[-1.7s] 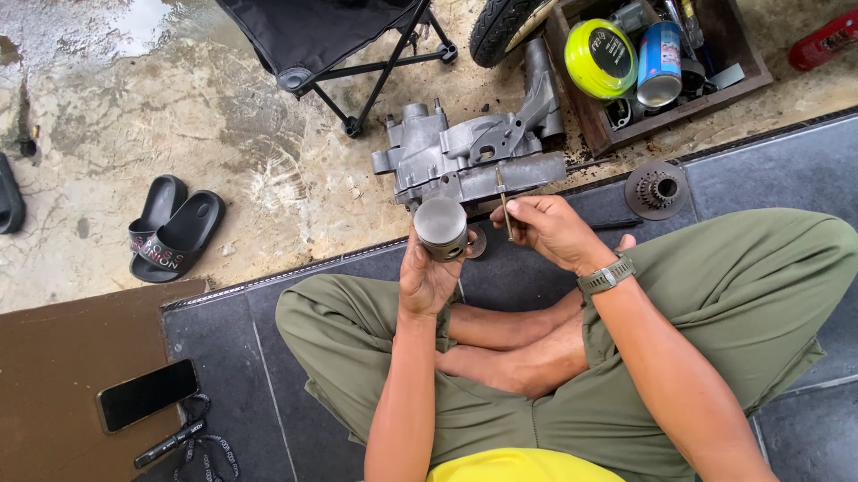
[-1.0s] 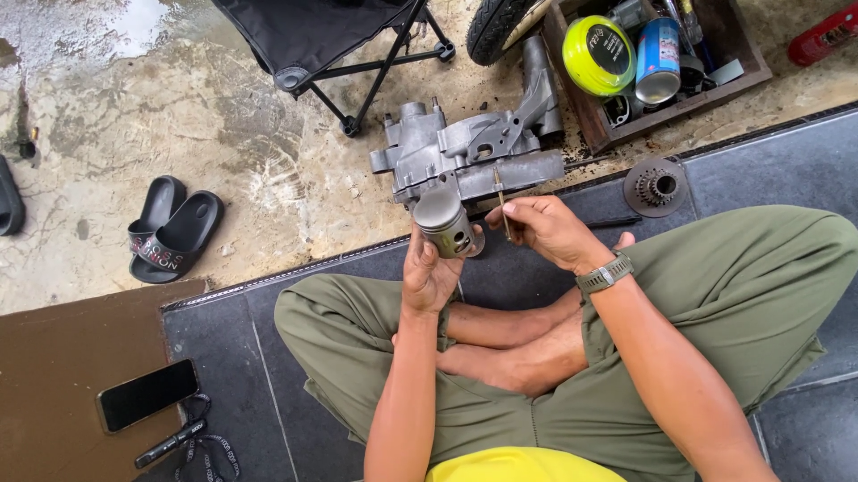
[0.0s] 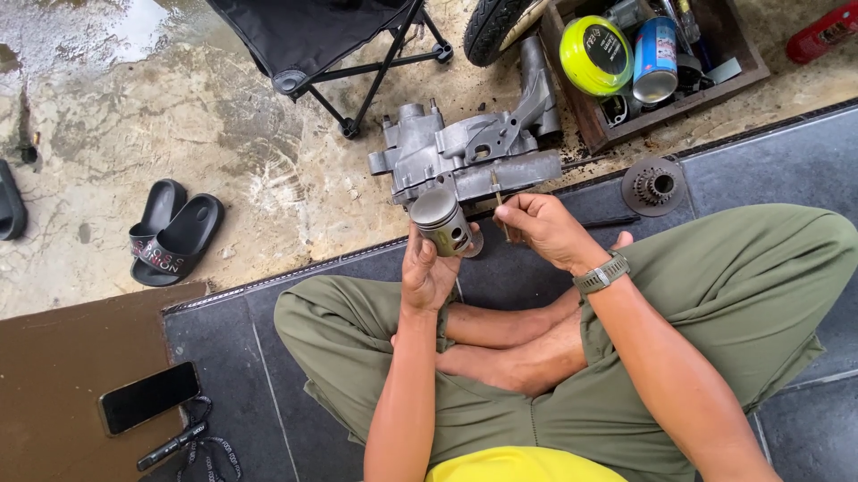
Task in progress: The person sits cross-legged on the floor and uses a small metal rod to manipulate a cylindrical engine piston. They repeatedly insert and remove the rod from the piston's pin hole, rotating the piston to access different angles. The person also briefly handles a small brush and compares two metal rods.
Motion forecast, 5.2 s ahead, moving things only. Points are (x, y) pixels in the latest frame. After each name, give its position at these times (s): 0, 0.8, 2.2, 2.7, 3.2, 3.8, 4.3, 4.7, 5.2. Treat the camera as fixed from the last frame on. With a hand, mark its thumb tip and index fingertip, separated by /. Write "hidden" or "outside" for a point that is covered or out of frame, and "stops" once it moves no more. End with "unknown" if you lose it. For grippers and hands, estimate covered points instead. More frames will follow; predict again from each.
metal engine piston: (441, 222) (440, 222) (439, 222) (436, 223) (382, 219) (368, 219) (373, 218) (403, 220) (424, 219)
left hand: (426, 243)/(425, 201) (424, 242)/(423, 200) (420, 240)/(425, 199) (417, 241)/(425, 199) (363, 240)/(382, 200) (350, 240)/(366, 206) (354, 239)/(372, 204) (382, 241)/(404, 205) (403, 239)/(415, 198)

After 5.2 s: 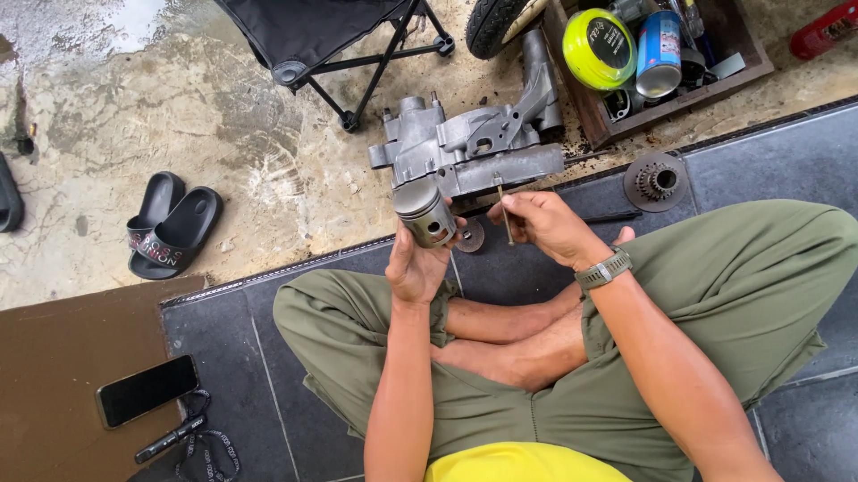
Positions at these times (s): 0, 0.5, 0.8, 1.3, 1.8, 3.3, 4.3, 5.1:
metal engine piston: (425, 213) (438, 214) (440, 214) (442, 212) (442, 212) (452, 230) (469, 235) (490, 272)
thin metal rod (long bolt): hidden hidden hidden hidden hidden (502, 254) (515, 252) (568, 208)
left hand: (404, 233)/(416, 192) (417, 233)/(428, 190) (419, 232)/(431, 191) (421, 230)/(435, 199) (420, 228)/(434, 202) (440, 244)/(434, 222) (471, 253)/(447, 230) (499, 304)/(495, 245)
right hand: (501, 198)/(497, 217) (500, 203)/(491, 214) (492, 208)/(499, 221) (497, 205)/(505, 219) (495, 207)/(504, 219) (518, 273)/(512, 258) (503, 245)/(497, 243) (581, 223)/(568, 211)

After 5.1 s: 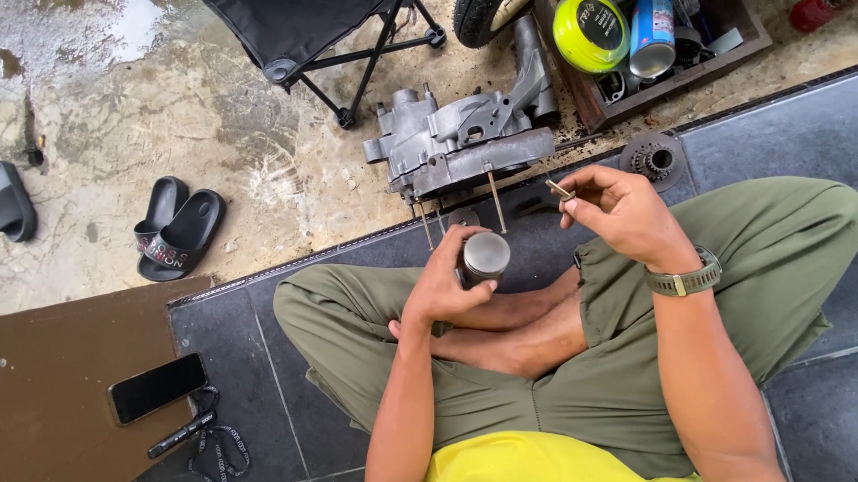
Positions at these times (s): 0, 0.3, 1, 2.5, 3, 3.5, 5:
metal engine piston: (484, 258) (500, 258) stops
thin metal rod (long bolt): (559, 190) (555, 197) (545, 203) (537, 196) stops
left hand: (494, 289)/(489, 231) (504, 287)/(500, 236) (507, 288)/(499, 228) (500, 197)/(507, 194) (501, 196)/(506, 194) (499, 197)/(504, 197) (508, 199)/(502, 201)
right hand: (573, 205)/(560, 193) (555, 205)/(545, 190) (548, 197)/(532, 193) (540, 189)/(523, 189) (539, 188)/(523, 187) (545, 185)/(529, 186) (545, 184)/(529, 183)

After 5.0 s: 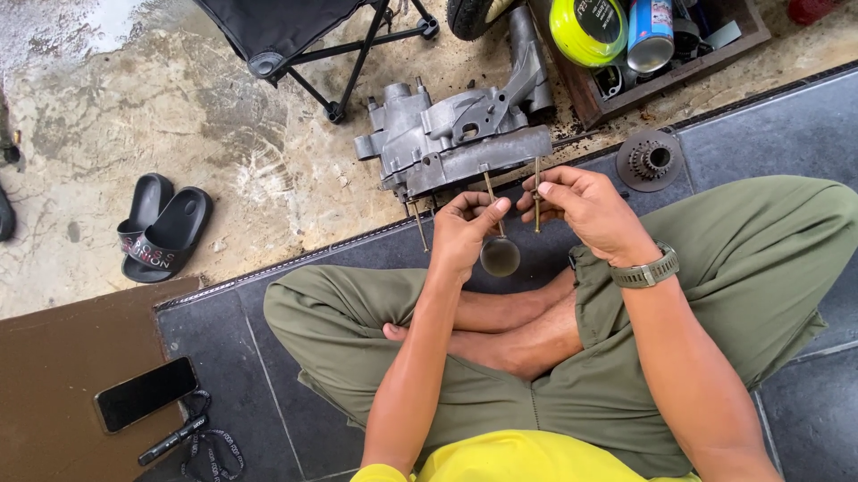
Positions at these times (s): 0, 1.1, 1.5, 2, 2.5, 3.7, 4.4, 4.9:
thin metal rod (long bolt): (493, 201) (493, 203) (494, 203) (493, 203) (494, 203) (493, 204) (492, 207) (406, 199)
left hand: (502, 201)/(496, 202) (500, 203)/(502, 197) (496, 199)/(508, 192) (494, 201)/(507, 194) (497, 200)/(506, 195) (501, 204)/(499, 197) (492, 204)/(500, 194) (410, 212)/(407, 203)
right hand: (539, 186)/(523, 185) (538, 185)/(523, 184) (537, 185)/(523, 184) (537, 186)/(523, 183) (538, 184)/(524, 182) (538, 185)/(522, 184) (531, 188)/(518, 186) (522, 198)/(512, 187)

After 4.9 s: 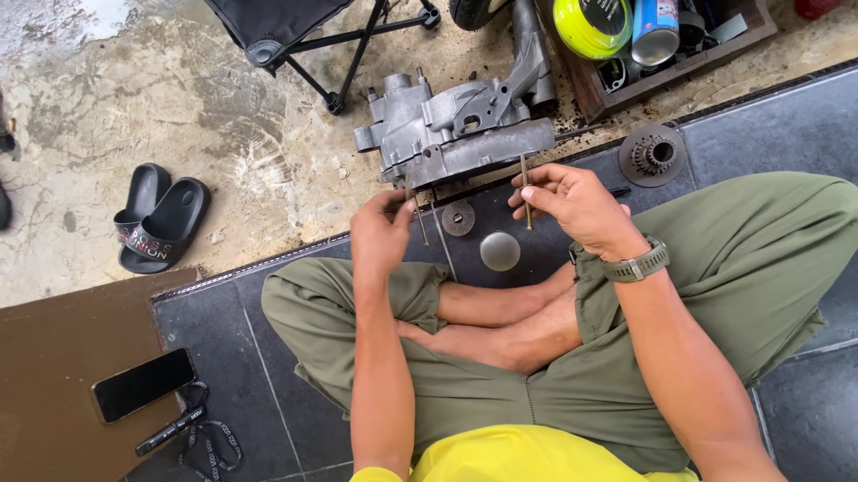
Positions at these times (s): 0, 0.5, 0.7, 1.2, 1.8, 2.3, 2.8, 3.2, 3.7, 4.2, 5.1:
metal engine piston: (500, 252) (500, 252) (500, 252) (500, 252) (486, 224) (479, 213) (486, 204) (493, 203) stops
thin metal rod (long bolt): (526, 191) (536, 190) (535, 190) (535, 190) (550, 196) (535, 245) (527, 242) (516, 229) hidden hidden hidden
thin metal rod (long bolt): (406, 191) (430, 231) (439, 244) hidden hidden hidden hidden hidden hidden hidden hidden
left hand: (410, 205)/(407, 195) (411, 242)/(408, 234) (429, 251)/(418, 241) (490, 234)/(465, 219) (484, 238)/(469, 196) (473, 229)/(463, 181) (484, 222)/(471, 184) (499, 223)/(474, 181) (515, 237)/(467, 179) (498, 226)/(464, 178) (515, 234)/(467, 175)
right hand: (524, 192)/(514, 180) (534, 190)/(523, 178) (535, 190)/(523, 178) (533, 189)/(522, 176) (548, 194)/(535, 186) (530, 241)/(515, 242) (520, 236)/(508, 237) (515, 231)/(510, 219) (513, 226)/(512, 218) (513, 220)/(516, 207) (514, 212)/(512, 224)

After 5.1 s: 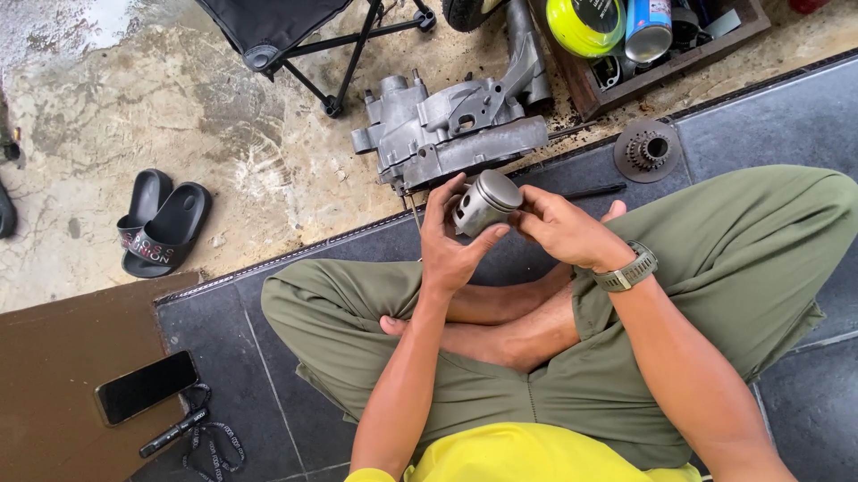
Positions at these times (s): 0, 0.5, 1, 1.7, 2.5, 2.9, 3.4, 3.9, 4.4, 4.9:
metal engine piston: (487, 204) (503, 219) (491, 212) (478, 197) (467, 196) (464, 196) (471, 196) (485, 195) (484, 197) (485, 205)
thin metal rod (long bolt): hidden hidden hidden (504, 214) (499, 211) (500, 208) (499, 207) (506, 219) (512, 230) (506, 251)
left hand: (510, 231)/(461, 173) (520, 242)/(474, 195) (511, 238)/(468, 194) (473, 211)/(457, 181) (462, 208)/(443, 191) (460, 207)/(440, 190) (469, 208)/(449, 189) (485, 213)/(458, 188) (469, 207)/(458, 184) (466, 208)/(467, 179)
right hand: (508, 208)/(506, 221) (519, 216)/(503, 215) (501, 212)/(492, 210) (514, 214)/(503, 219) (510, 213)/(507, 218) (513, 216)/(512, 213) (503, 209)/(503, 214) (511, 208)/(509, 218) (513, 228)/(508, 226) (499, 240)/(497, 238)

